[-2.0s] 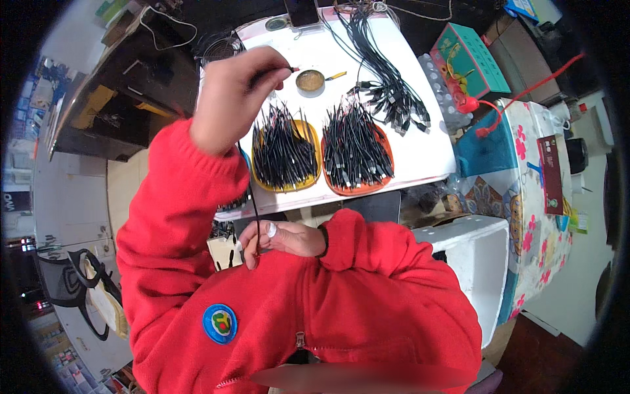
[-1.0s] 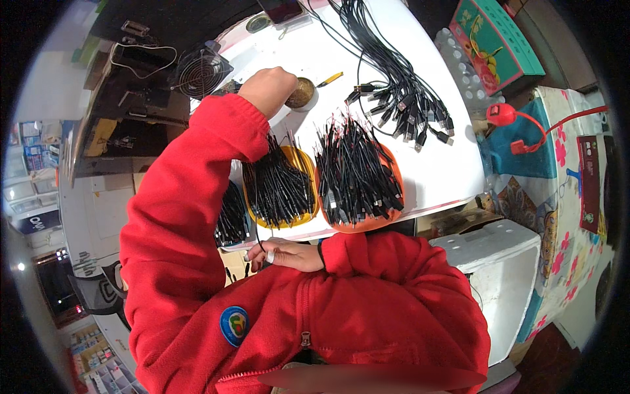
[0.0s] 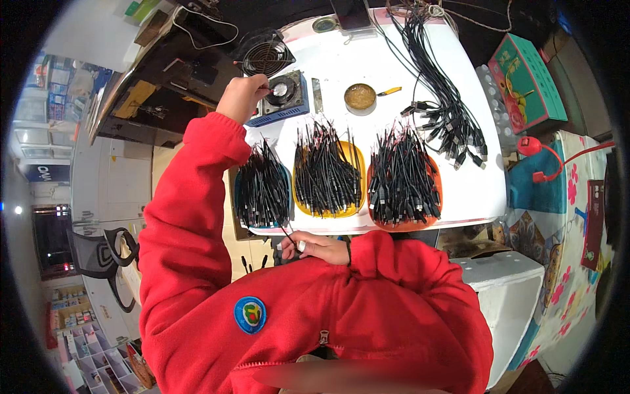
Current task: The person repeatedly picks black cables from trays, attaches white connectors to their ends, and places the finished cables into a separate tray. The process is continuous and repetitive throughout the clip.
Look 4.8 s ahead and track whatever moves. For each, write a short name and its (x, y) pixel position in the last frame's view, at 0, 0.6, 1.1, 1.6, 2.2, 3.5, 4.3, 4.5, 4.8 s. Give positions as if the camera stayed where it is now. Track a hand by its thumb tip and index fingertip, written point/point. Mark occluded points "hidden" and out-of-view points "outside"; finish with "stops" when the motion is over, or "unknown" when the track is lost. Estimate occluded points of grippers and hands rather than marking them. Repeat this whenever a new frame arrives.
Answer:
black multi-lead cable bunch: (285, 232) (286, 232) (289, 232) (333, 303) (491, 306) hidden hidden hidden hidden
short black cable: hidden hidden hidden hidden hidden (262, 155) (281, 240) (288, 258) (289, 274)
short black cable: hidden hidden hidden hidden hidden (324, 164) (304, 238) (297, 251) (301, 264)
left hand: (268, 90)/(265, 88) (268, 90)/(268, 86) (269, 84)/(268, 80) (344, 301)/(354, 280) (312, 257)/(320, 248) (259, 146)/(260, 144) (266, 216)/(280, 204) (275, 239)/(292, 228) (282, 262)/(299, 253)
right hand: (298, 245)/(283, 248) (299, 248)/(282, 246) (300, 248)/(287, 247) (323, 309)/(330, 289) (482, 321)/(481, 323) (326, 172)/(334, 169) (307, 241)/(307, 233) (306, 262)/(307, 255) (314, 270)/(318, 267)

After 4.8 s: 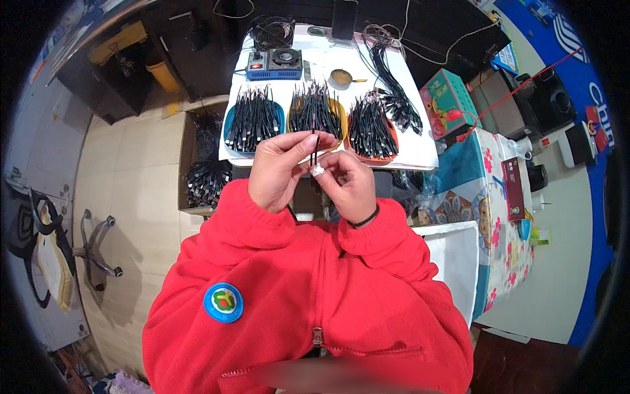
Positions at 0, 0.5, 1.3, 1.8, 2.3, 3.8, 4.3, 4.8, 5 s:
short black cable: (311, 158) (306, 171) (319, 152) (335, 159) (337, 172) (331, 169) (327, 151) (322, 141) (335, 132)
short black cable: (316, 156) (312, 173) (323, 151) (338, 157) (340, 171) (333, 168) (328, 152) (323, 141) (337, 130)
short black cable: hidden hidden hidden hidden hidden hidden (385, 122) (394, 122) (359, 157)
left hand: (313, 138)/(326, 135) (313, 143)/(322, 141) (317, 154)/(327, 152) (331, 163)/(341, 160) (332, 179)/(340, 173) (325, 175)/(335, 166) (323, 155)/(330, 152) (321, 142)/(328, 138) (331, 136)/(338, 129)
right hand: (318, 173)/(322, 169) (334, 164)/(335, 157) (339, 158)/(339, 149) (351, 154)/(351, 151) (346, 174)/(348, 170) (345, 160)/(338, 158) (390, 117)/(392, 116) (398, 111)/(403, 106) (363, 148)/(362, 141)

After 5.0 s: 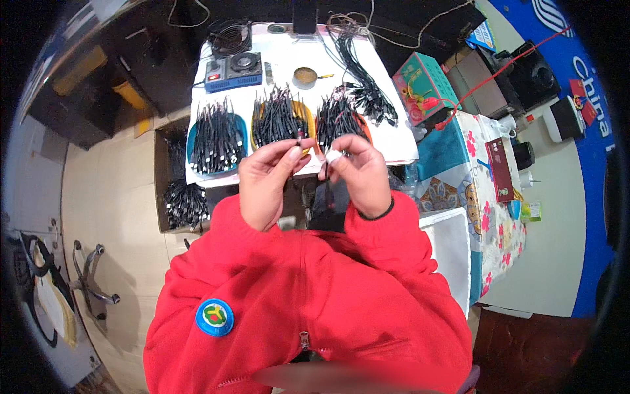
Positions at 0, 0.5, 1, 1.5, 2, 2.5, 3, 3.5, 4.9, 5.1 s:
short black cable: (298, 144) (305, 175) (321, 200) (320, 200) (311, 178) (299, 168) (307, 163) (283, 187) (338, 198) (338, 197)
short black cable: (300, 142) (307, 174) (323, 201) (323, 200) (313, 178) (301, 168) (308, 167) (283, 191) (340, 198) (339, 197)
short black cable: (328, 167) (321, 178) (328, 201) (324, 200) (313, 178) (301, 168) (309, 174) (283, 196) (341, 200) (340, 199)
long black USB cable: hidden hidden hidden hidden hidden (349, 67) (392, 147) (299, 231) (348, 202) (344, 203)
left hand: (294, 150)/(302, 140) (302, 181)/(305, 168) (310, 206)/(316, 197) (314, 201)/(325, 199) (305, 185)/(312, 184) (299, 172)/(304, 174) (310, 128)/(320, 131) (292, 143)/(301, 139) (334, 198)/(340, 208) (336, 200)/(342, 206)
right hand: (331, 156)/(330, 149) (333, 191)/(341, 176) (341, 205)/(338, 202) (335, 200)/(330, 188) (337, 162)/(327, 157) (361, 84)/(366, 84) (383, 119)/(386, 124) (302, 230)/(304, 214) (369, 198)/(372, 193) (357, 216)/(364, 211)

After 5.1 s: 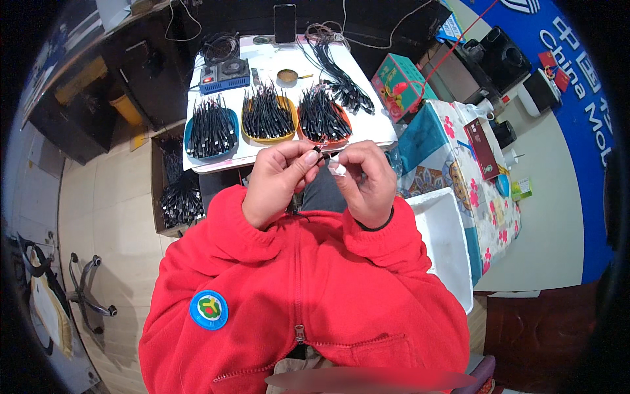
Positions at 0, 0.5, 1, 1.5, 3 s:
short black cable: (317, 151) (322, 155) (327, 164) (325, 165) (298, 176)
short black cable: (318, 151) (324, 155) (328, 164) (326, 165) (300, 175)
short black cable: (319, 153) (324, 156) (328, 165) (326, 166) (300, 177)
long black USB cable: (323, 156) (326, 156) (328, 165) (327, 166) (298, 177)
left hand: (315, 153)/(322, 161) (317, 158)/(326, 165) (320, 168)/(329, 173) (321, 168)/(329, 172) (293, 180)/(298, 185)
right hand: (335, 166)/(341, 161) (336, 163)/(334, 155) (340, 154)/(331, 143) (332, 157)/(325, 143) (369, 158)/(365, 193)

